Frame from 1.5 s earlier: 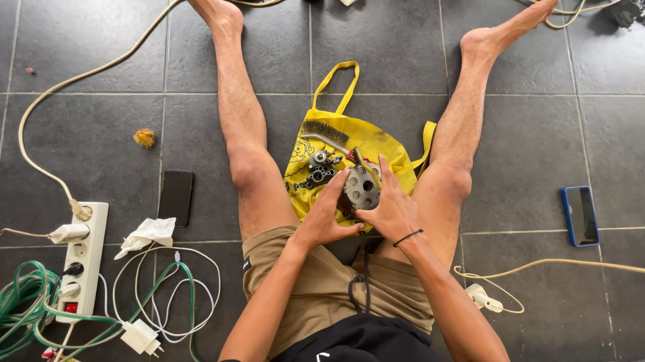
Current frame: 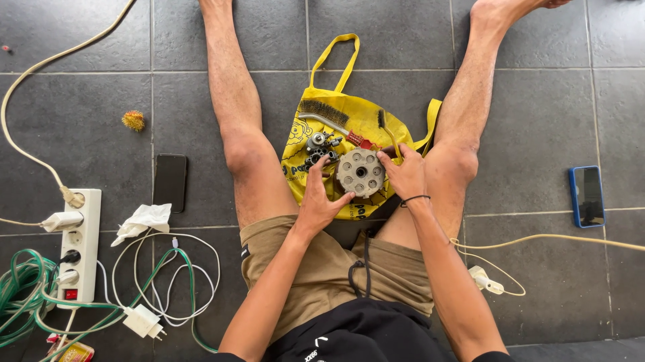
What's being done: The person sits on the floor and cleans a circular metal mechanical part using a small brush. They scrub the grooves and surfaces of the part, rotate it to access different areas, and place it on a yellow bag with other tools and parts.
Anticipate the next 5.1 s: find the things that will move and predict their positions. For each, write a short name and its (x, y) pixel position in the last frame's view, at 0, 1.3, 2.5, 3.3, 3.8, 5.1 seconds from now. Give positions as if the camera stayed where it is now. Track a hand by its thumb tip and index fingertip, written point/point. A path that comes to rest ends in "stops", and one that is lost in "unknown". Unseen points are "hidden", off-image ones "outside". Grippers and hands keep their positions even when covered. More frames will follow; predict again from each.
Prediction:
circular metal part with holes: (361, 172) (360, 173) (365, 173) (367, 159) (370, 125) (369, 99)
small yellow-handled brush: (391, 137) (388, 147) (384, 184) (387, 170) (390, 152) (383, 103)
yellow tote bag: (348, 146) (348, 146) (348, 146) (348, 146) (346, 121) (351, 113)
red-handled wire brush: (337, 125) (337, 125) (337, 125) (337, 125) (323, 106) (308, 98)
small black and silver engine part: (321, 150) (321, 150) (321, 150) (321, 150) (318, 135) (305, 113)
left hand: (354, 192)/(330, 158) (354, 188)/(337, 150) (377, 198)/(346, 147) (380, 183)/(351, 135) (384, 147)/(349, 103) (371, 119)/(355, 83)
right hand: (379, 152)/(382, 150) (382, 160)/(382, 158) (391, 204)/(385, 183) (395, 187)/(392, 167) (400, 169)/(396, 152) (390, 125)/(386, 110)

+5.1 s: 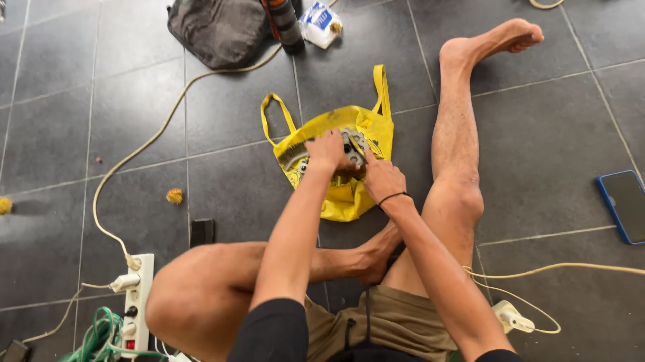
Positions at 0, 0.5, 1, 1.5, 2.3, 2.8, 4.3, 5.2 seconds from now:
circular metal part with holes: (349, 147) (353, 152) (345, 152) (336, 143) stops
small yellow-handled brush: (359, 149) (365, 147) (379, 157) (359, 157) (351, 130) hidden (334, 161) (334, 147)
small black and silver engine part: (303, 168) (312, 178) (320, 188) stops
left hand: (353, 163)/(334, 136) (354, 150)/(338, 141) (358, 166)/(327, 132) (348, 167)/(324, 121) (348, 164)/(328, 125) (346, 164)/(328, 126) stops
right hand: (368, 167)/(365, 154) (372, 169)/(371, 142) (382, 161)/(382, 155) (363, 166)/(359, 153) (353, 141)/(348, 131) (346, 164)/(338, 152) (343, 165)/(337, 157) (345, 154)/(337, 145)

